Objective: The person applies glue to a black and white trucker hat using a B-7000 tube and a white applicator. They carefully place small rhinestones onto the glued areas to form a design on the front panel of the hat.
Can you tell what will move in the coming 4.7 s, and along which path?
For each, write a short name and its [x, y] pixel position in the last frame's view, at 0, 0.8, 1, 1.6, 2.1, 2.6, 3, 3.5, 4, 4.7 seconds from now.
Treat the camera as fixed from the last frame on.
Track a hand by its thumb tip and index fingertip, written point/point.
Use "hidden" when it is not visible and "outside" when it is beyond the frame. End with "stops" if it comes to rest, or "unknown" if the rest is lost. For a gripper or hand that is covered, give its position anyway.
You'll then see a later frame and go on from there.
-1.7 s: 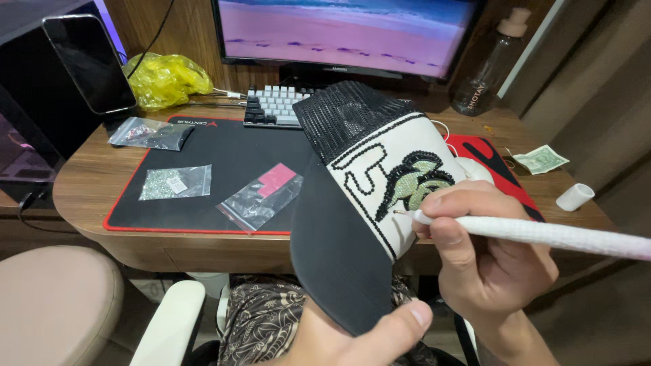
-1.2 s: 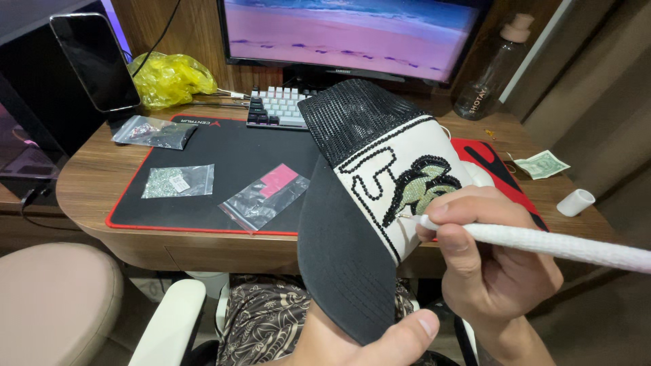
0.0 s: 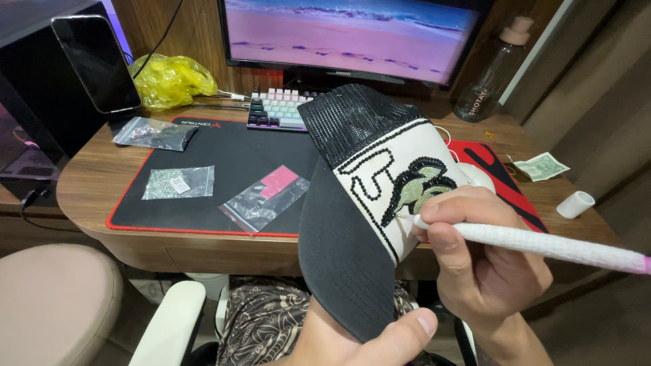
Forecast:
black and white trucker hat: [372, 201] [369, 204] [370, 194] [360, 188] [345, 151] [348, 148] [350, 149] [263, 97] [183, 168] [252, 113]
white applicator pen with pink end: [529, 242] [547, 201] [556, 164] [506, 138] [493, 186] [506, 206] [514, 216] [521, 141] [393, 161] [382, 155]
left hand: [431, 316]/[413, 226] [421, 303]/[406, 223] [404, 277]/[410, 210] [379, 235]/[378, 186] [381, 216]/[371, 161] [386, 228]/[378, 168] [385, 231]/[377, 165] [223, 115]/[220, 85] [145, 231]/[168, 165] [205, 113]/[218, 85]
right hand: [438, 223]/[437, 216] [496, 201]/[481, 202] [519, 170]/[489, 181] [498, 136]/[474, 145] [463, 202]/[436, 200] [457, 231]/[437, 215] [465, 239]/[447, 229] [478, 146]/[465, 141] [370, 166]/[369, 170] [360, 167]/[360, 171]

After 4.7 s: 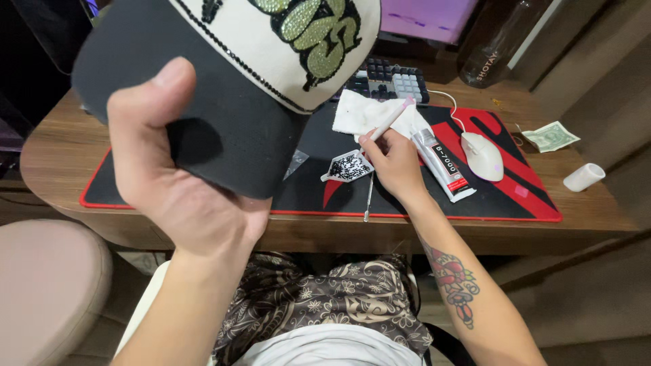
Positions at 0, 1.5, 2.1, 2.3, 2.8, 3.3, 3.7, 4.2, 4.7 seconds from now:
black and white trucker hat: [234, 71] [251, 94] [359, 137] [381, 148] [387, 163] [383, 166] [381, 165] [380, 167] [344, 127]
white applicator pen with pink end: [387, 124] [410, 115] [607, 202] [614, 232] [594, 238] [590, 239] [588, 239] [589, 237] [621, 150]
left hand: [165, 71]/[181, 29] [218, 127]/[233, 97] [370, 233]/[390, 169] [410, 267]/[426, 191] [433, 308]/[434, 203] [429, 308]/[429, 204] [425, 305]/[426, 203] [425, 303]/[427, 204] [371, 228]/[372, 155]
right hand: [362, 138]/[362, 142] [378, 129]/[375, 133] [493, 164]/[486, 157] [487, 191]/[486, 181] [478, 194]/[474, 189] [469, 200]/[468, 192] [464, 197]/[462, 189] [460, 195]/[458, 188] [546, 131]/[528, 135]

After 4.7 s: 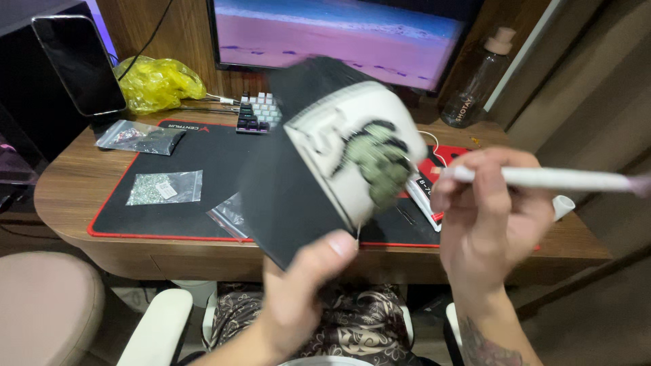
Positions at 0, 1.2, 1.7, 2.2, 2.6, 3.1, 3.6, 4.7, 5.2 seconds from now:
black and white trucker hat: [328, 161] [246, 128] [244, 134] [249, 136] [263, 134] [341, 170] [342, 176] [339, 172] [308, 156]
white applicator pen with pink end: [544, 179] [365, 166] [358, 168] [358, 168] [407, 143] [505, 210] [497, 219] [509, 196] [491, 142]
left hand: [350, 242]/[352, 184] [251, 182]/[276, 164] [258, 179]/[286, 157] [260, 186]/[280, 175] [276, 187]/[270, 148] [368, 253]/[387, 193] [378, 272]/[386, 200] [370, 256]/[390, 191] [360, 224]/[350, 175]
right hand: [488, 165]/[478, 168] [340, 182]/[340, 184] [335, 184]/[336, 189] [335, 185]/[336, 190] [374, 158]/[372, 159] [422, 192]/[422, 189] [416, 199]/[418, 193] [442, 183]/[439, 182] [475, 125]/[461, 129]

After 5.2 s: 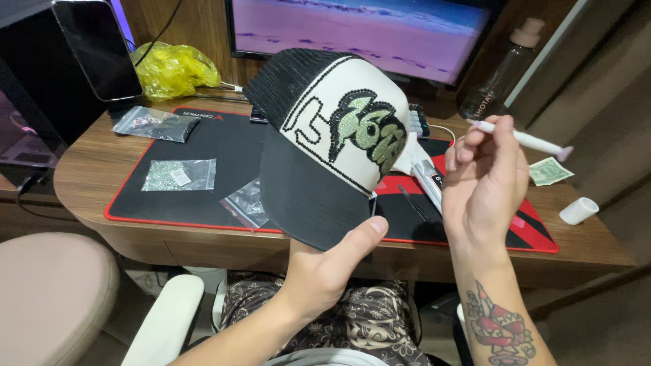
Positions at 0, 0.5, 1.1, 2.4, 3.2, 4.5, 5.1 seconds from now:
black and white trucker hat: [328, 147] [305, 137] [260, 113] [274, 120] [297, 126] [286, 126] [368, 167]
white applicator pen with pink end: [521, 138] [421, 150] [379, 157] [378, 157] [446, 133] [395, 155] [531, 177]
left hand: [379, 220]/[371, 168] [362, 201]/[355, 172] [310, 174]/[294, 144] [320, 176]/[306, 154] [343, 178]/[333, 153] [333, 167]/[320, 145] [402, 245]/[408, 190]
right hand: [504, 120]/[488, 124] [391, 147]/[390, 148] [352, 171]/[356, 176] [353, 172]/[356, 175] [413, 135]/[410, 138] [369, 162]/[368, 165] [446, 169]/[447, 173]

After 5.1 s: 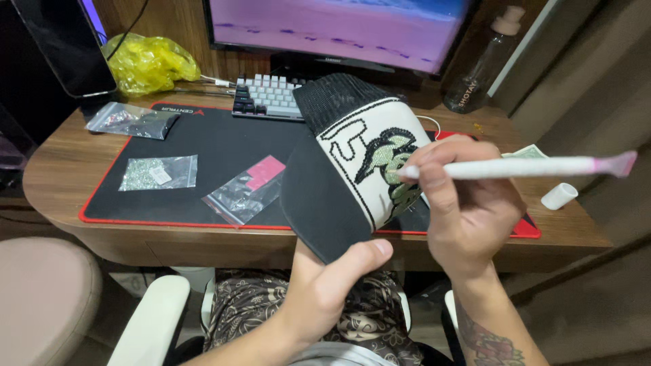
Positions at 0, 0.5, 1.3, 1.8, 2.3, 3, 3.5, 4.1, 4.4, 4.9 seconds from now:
black and white trucker hat: [351, 163] [353, 166] [352, 169] [353, 168] [327, 152] [300, 124] [308, 112] [303, 111] [293, 116] [285, 106]
white applicator pen with pink end: [514, 168] [512, 193] [505, 193] [509, 188] [514, 185] [383, 219] [366, 217] [367, 214] [373, 210] [382, 200]
left hand: [387, 241]/[392, 184] [393, 257]/[393, 184] [393, 259]/[391, 185] [391, 256]/[390, 181] [369, 223]/[364, 168] [344, 181]/[330, 130] [333, 178]/[327, 137] [331, 184]/[317, 147] [319, 172]/[306, 155] [316, 165]/[302, 149]
right hand: [429, 162]/[431, 166] [417, 176]/[422, 175] [414, 178]/[416, 177] [419, 175]/[420, 172] [441, 165]/[442, 162] [350, 192]/[351, 170] [330, 213]/[340, 172] [330, 214]/[338, 171] [337, 209]/[337, 170] [344, 203]/[345, 164]

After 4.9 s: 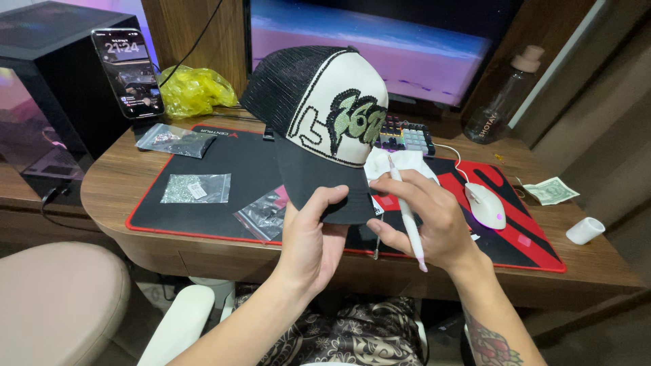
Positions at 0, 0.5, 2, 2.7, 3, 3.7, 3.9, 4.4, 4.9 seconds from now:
black and white trucker hat: [320, 130] [323, 125] [286, 136] [299, 136] [309, 142] [337, 158] [362, 176] [388, 194] [395, 200]
white applicator pen with pink end: [407, 213] [434, 208] [412, 218] [412, 218] [412, 218] [412, 218] [412, 218] hidden hidden
B-7000 glue tube: hidden hidden [435, 201] [463, 167] [461, 183] [564, 198] [593, 219] [595, 263] [597, 274]
left hand: [346, 183]/[333, 168] [335, 173]/[322, 162] [219, 127]/[255, 116] [275, 142]/[295, 129] [298, 172]/[300, 156] [354, 212]/[339, 169] [386, 243]/[379, 188] [427, 299]/[415, 279] [442, 314]/[432, 240]
right hand: [369, 218]/[371, 183] [391, 197]/[393, 172] [427, 202]/[438, 184] [458, 174]/[436, 176] [458, 195]/[453, 151] [528, 183]/[558, 129] [619, 237]/[546, 159] [530, 246]/[526, 207] [528, 252]/[527, 219]

